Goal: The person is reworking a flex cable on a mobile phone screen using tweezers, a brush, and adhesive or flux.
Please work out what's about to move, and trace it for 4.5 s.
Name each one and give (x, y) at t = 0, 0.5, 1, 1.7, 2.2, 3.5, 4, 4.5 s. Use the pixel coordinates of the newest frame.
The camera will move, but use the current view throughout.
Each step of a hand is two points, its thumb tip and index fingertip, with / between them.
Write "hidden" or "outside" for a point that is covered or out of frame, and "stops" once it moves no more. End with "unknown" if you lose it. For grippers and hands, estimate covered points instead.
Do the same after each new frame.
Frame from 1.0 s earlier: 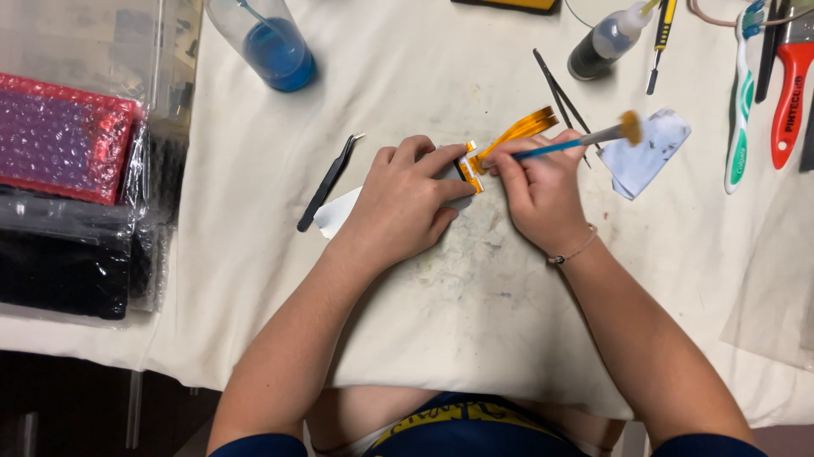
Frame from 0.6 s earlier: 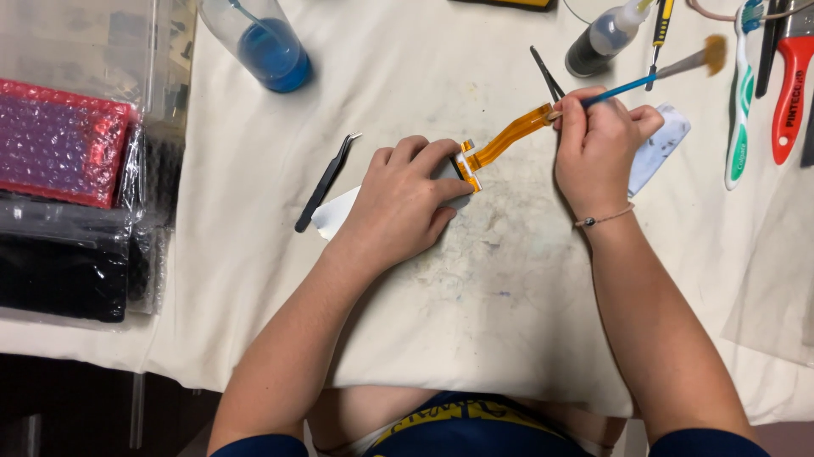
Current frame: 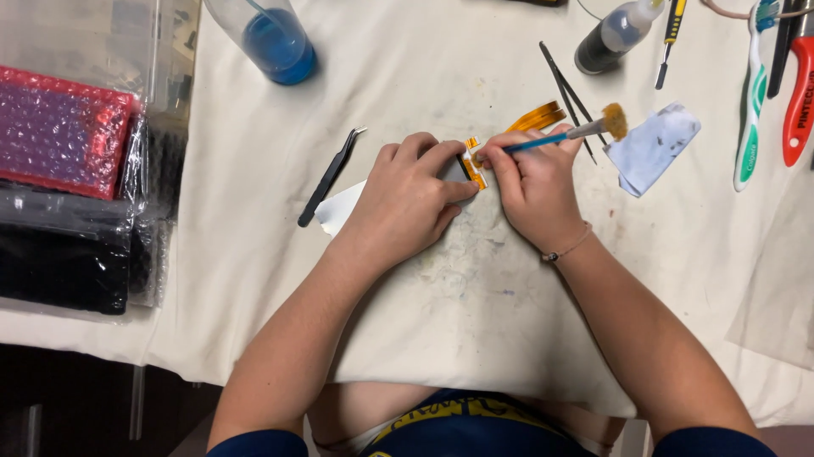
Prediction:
phone screen with orange flex cable: (394, 196) (397, 196) (397, 195) (396, 193) (399, 193) (417, 192) (452, 202) (454, 191)
blue-handled small brush: (553, 138) (537, 154) (541, 143) (524, 145) (580, 125) (693, 136) (661, 122) (582, 103)
needle-tip bottle of dark liquid: (614, 36) (614, 36) (614, 36) (614, 36) (614, 36) (614, 36) (614, 36) (563, 81)
left hand: (450, 209)/(472, 192) (449, 215)/(475, 191) (451, 213)/(470, 197) (448, 214)/(466, 198) (450, 214)/(469, 194) (425, 234)/(407, 157) (485, 191)/(408, 119) (422, 265)/(411, 123)
right hand: (484, 144)/(479, 158) (474, 145)/(468, 152) (478, 148)/(477, 164) (483, 172)/(483, 182) (521, 133)/(516, 143) (620, 101)/(593, 111) (691, 77)/(684, 59) (557, 90)/(576, 57)

